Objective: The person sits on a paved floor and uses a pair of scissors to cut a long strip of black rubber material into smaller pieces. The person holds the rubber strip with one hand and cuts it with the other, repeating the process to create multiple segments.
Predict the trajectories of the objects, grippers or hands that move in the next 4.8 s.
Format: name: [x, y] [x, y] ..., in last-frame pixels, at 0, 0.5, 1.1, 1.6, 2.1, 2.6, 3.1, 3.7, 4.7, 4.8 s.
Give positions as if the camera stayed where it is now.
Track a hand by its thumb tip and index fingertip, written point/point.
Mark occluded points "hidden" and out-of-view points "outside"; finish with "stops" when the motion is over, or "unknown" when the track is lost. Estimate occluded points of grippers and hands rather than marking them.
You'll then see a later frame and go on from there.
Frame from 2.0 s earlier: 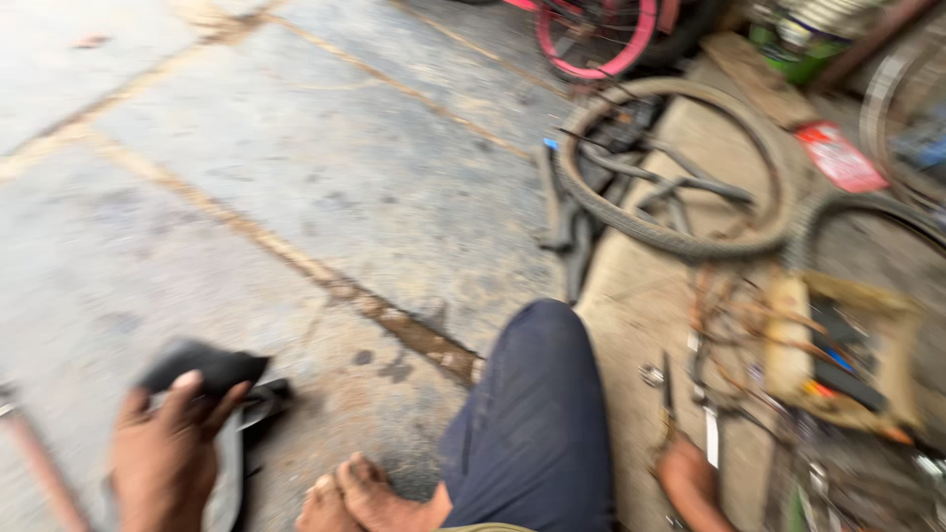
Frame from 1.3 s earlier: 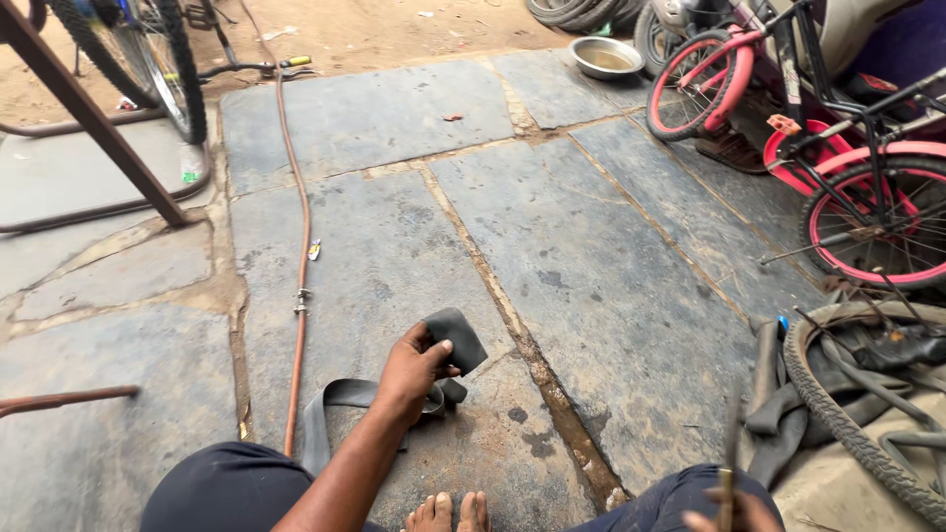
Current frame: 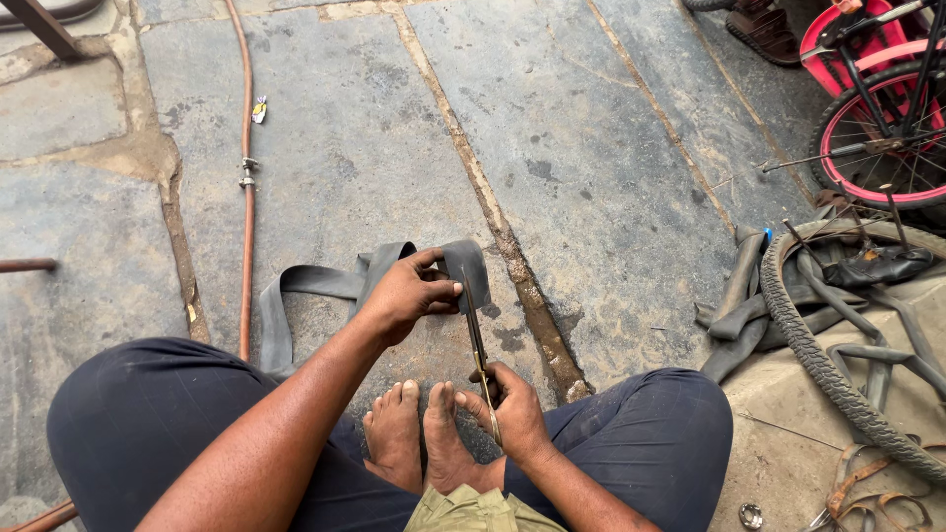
black rubber inner tube strip: [455, 270] [458, 267] [458, 266] [457, 265] [467, 274] [464, 273] [470, 281] stops
left hand: [457, 287]/[454, 257] [460, 285]/[459, 253] [460, 286]/[454, 251] [458, 285]/[456, 252] [467, 298]/[462, 258] [462, 288]/[464, 257] [469, 305]/[469, 266] [473, 312]/[475, 272] [466, 292]/[472, 269] [469, 303]/[472, 273]

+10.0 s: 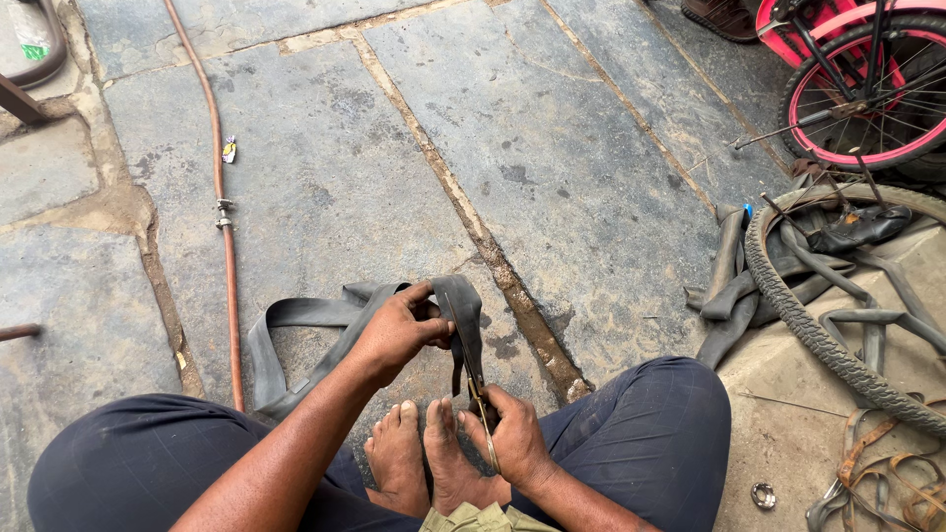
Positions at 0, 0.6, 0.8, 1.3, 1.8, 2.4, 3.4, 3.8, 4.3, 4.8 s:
left hand: [450, 328]/[450, 291] [450, 326]/[453, 296] [444, 317]/[450, 292] [450, 329]/[454, 299] [450, 331]/[453, 306] [446, 318]/[449, 299] [447, 329]/[451, 306] [449, 330]/[454, 304] [440, 310]/[444, 292] [444, 324]/[447, 296]

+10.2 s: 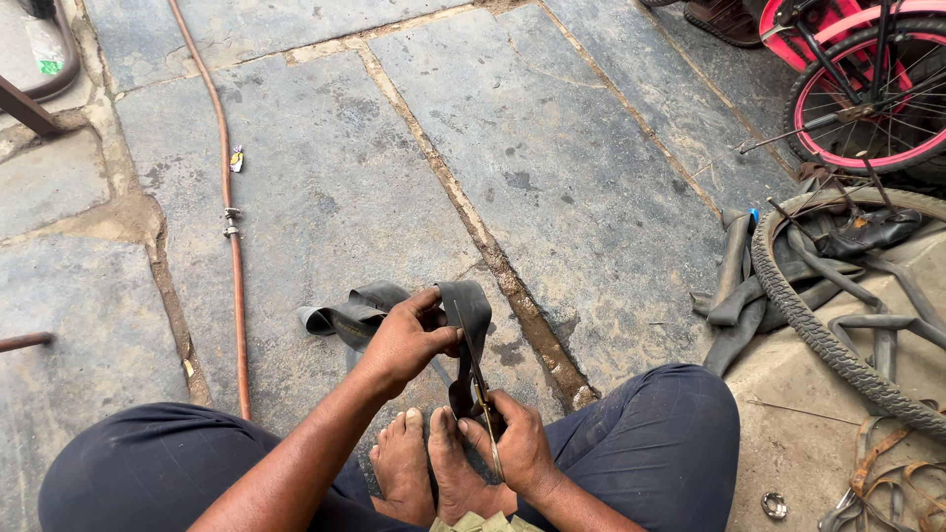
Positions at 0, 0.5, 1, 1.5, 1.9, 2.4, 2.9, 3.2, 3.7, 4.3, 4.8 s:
left hand: [458, 335]/[460, 296] [449, 326]/[450, 290] [447, 318]/[446, 289] [451, 329]/[453, 290] [456, 334]/[459, 300] [451, 324]/[453, 298] [446, 324]/[449, 299] [456, 341]/[458, 305] [452, 329]/[454, 303] stops

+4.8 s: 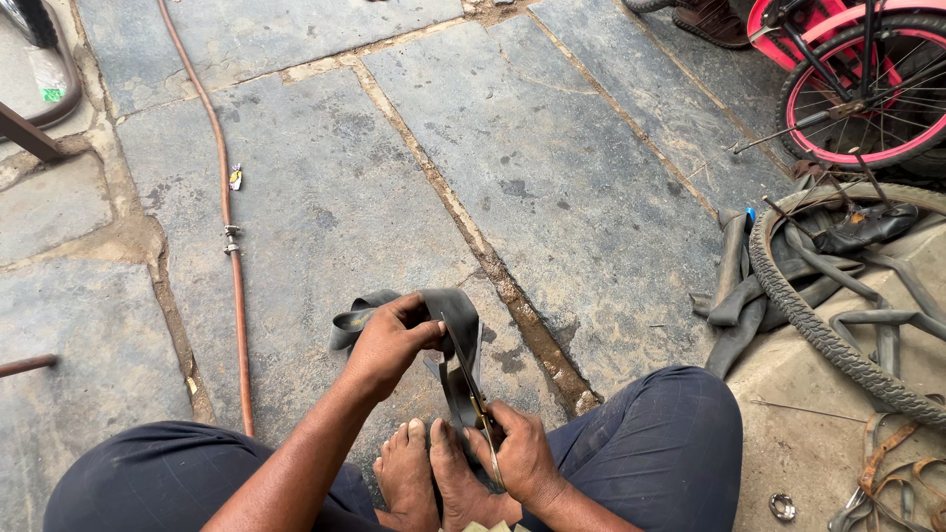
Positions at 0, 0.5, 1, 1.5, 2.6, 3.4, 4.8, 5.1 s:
left hand: [445, 328]/[447, 309] [449, 338]/[453, 314] [452, 346]/[454, 314] [452, 343]/[453, 314] [443, 329]/[446, 309] [453, 341]/[454, 311] [451, 339]/[446, 293] [446, 329]/[444, 298]

